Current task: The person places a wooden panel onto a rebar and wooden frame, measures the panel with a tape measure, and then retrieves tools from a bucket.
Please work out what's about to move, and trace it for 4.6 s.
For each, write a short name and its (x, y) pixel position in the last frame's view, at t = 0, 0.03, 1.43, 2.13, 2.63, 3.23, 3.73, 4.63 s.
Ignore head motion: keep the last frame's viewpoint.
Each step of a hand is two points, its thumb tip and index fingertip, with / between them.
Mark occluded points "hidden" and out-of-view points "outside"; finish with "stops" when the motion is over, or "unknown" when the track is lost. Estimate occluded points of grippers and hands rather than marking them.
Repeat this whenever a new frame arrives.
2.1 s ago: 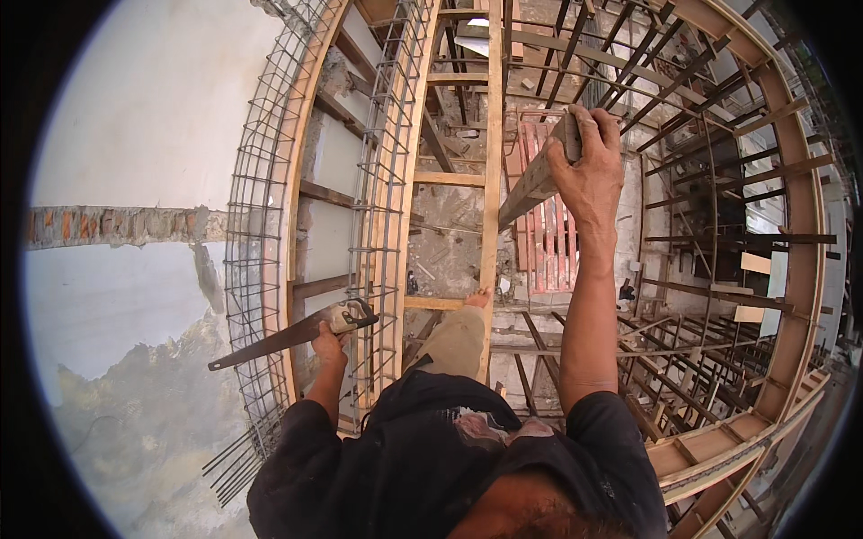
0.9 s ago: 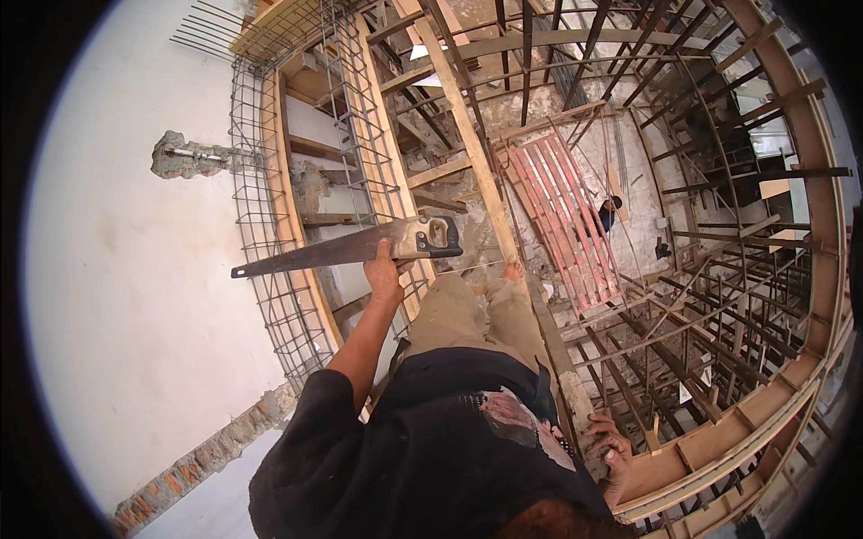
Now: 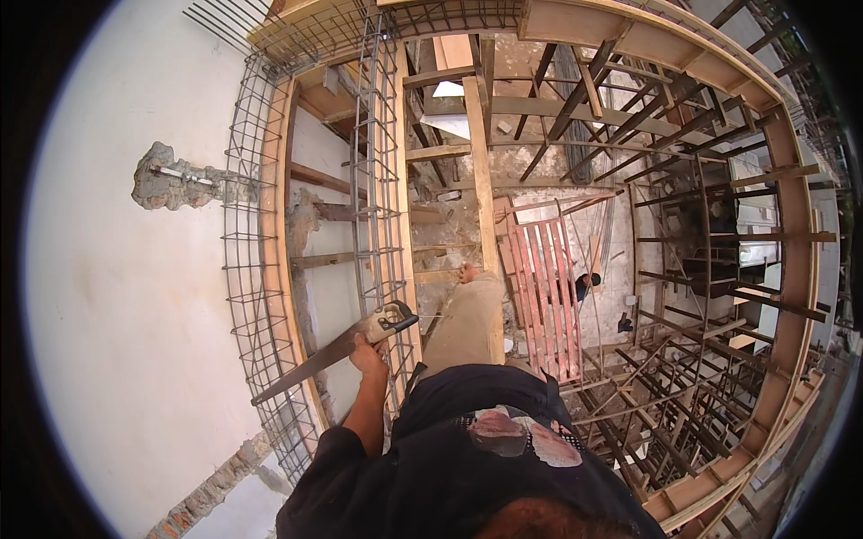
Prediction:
hand saw: (340, 348) (337, 341) (472, 7) (596, 3) outside stops
left hand: (359, 332)/(365, 332) (357, 325)/(363, 325) (392, 67)/(388, 76) (455, 17)/(450, 13) outside unknown
right hand: (567, 439)/(567, 436) (567, 434)/(567, 431) (512, 33)/(514, 36) (588, 18)/(594, 25) (600, 8)/(602, 12) outside outside outside

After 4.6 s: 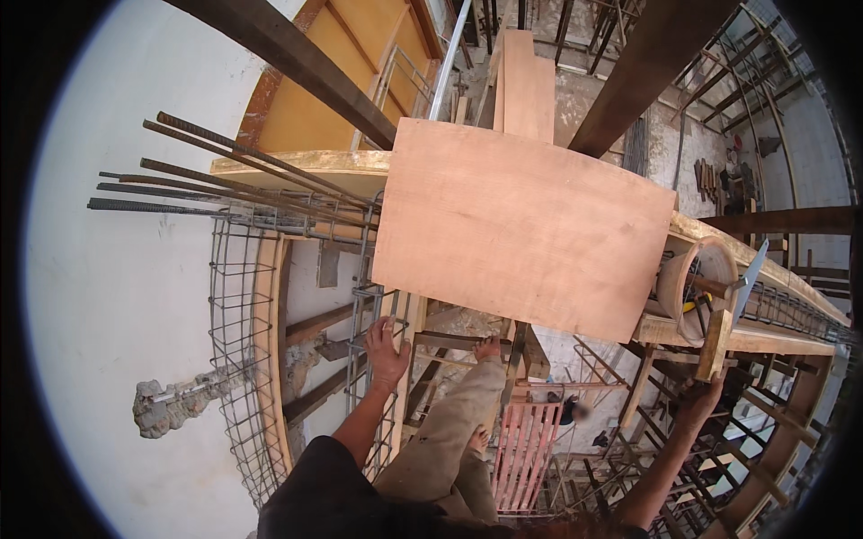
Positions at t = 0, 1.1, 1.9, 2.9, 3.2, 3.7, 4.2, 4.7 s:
short wooden block: (713, 345) (546, 327) (549, 314) (549, 320) (507, 332) (448, 288) (433, 267) (433, 265)
left hand: (412, 345)/(398, 319) (371, 378)/(338, 361) (370, 364)/(343, 351) (367, 363)/(343, 351) (370, 357)/(339, 342) (375, 327)/(361, 316) stops
right hand: (711, 373)/(706, 360) (533, 340)/(560, 332) (533, 333)/(560, 322) (534, 340)/(561, 325) (499, 353)/(506, 331) (443, 296)/(451, 292) (428, 272)/(433, 266) (429, 269)/(437, 262)

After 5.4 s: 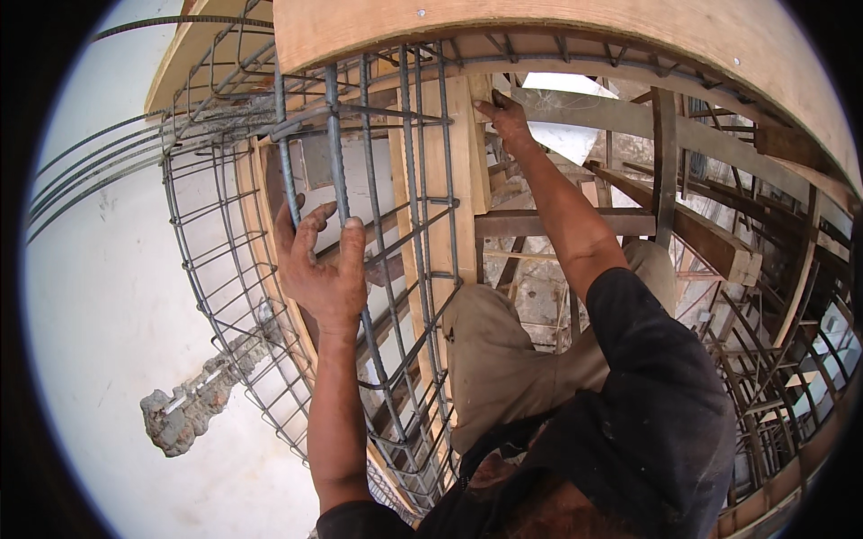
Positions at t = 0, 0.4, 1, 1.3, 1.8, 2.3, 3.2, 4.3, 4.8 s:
short wooden block: (481, 100) (489, 100) (606, 254) (677, 303) (569, 310) (503, 344) (409, 479) (365, 486) (360, 504)
pale orange tool bucket: hidden hidden hidden hidden hidden hidden (382, 510) (331, 475) (331, 475)
left hand: (354, 221)/(331, 208) (361, 219)/(337, 205) (371, 197)/(306, 176) (684, 341)/(672, 279) (574, 321)/(566, 274) (497, 341)/(494, 319) (397, 492)/(396, 452) (360, 501)/(343, 457) (359, 521)/(342, 475)
right hand: (475, 102)/(492, 93) (476, 116)/(490, 104) (624, 308)/(592, 244) (639, 335)/(702, 295) unknown

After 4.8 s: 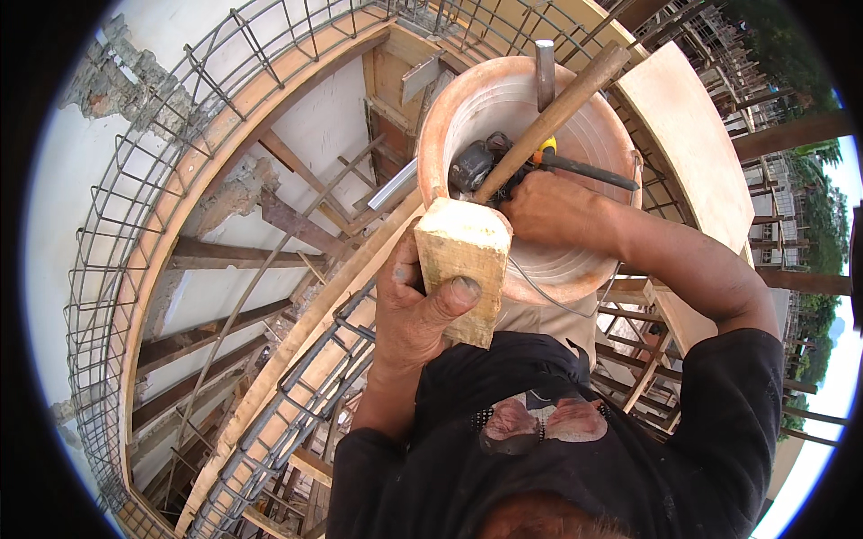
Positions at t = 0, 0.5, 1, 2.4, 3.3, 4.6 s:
short wooden block: (462, 269) (444, 272) (439, 271) (442, 277) (430, 276) (436, 271)
left hand: (470, 292)/(452, 216) (448, 292)/(441, 221) (441, 296)/(430, 225) (445, 308)/(434, 240) (430, 308)/(411, 234) (436, 303)/(422, 233)
right hand: (532, 215)/(532, 212) (543, 178)/(532, 151) (535, 176)/(522, 161) (523, 229)/(521, 222) (569, 181)/(553, 159) (522, 230)/(519, 223)

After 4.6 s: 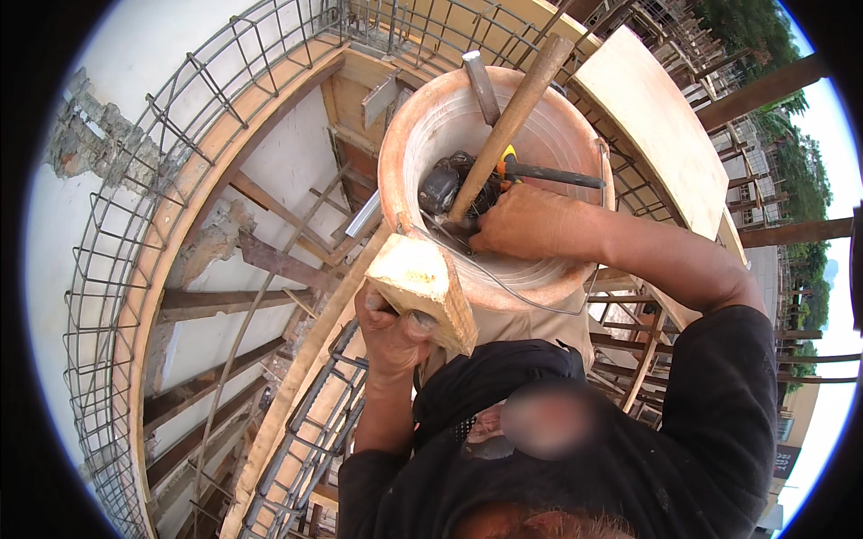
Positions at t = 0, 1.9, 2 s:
short wooden block: (422, 291) (687, 138) (694, 136)
pale orange tool bucket: (494, 186) (713, 181) (718, 180)
left hand: (428, 323)/(403, 255) (708, 131)/(693, 121) (715, 131)/(701, 125)
right hand: (501, 236)/(497, 229) (746, 212)/(738, 210) (750, 211)/(743, 210)

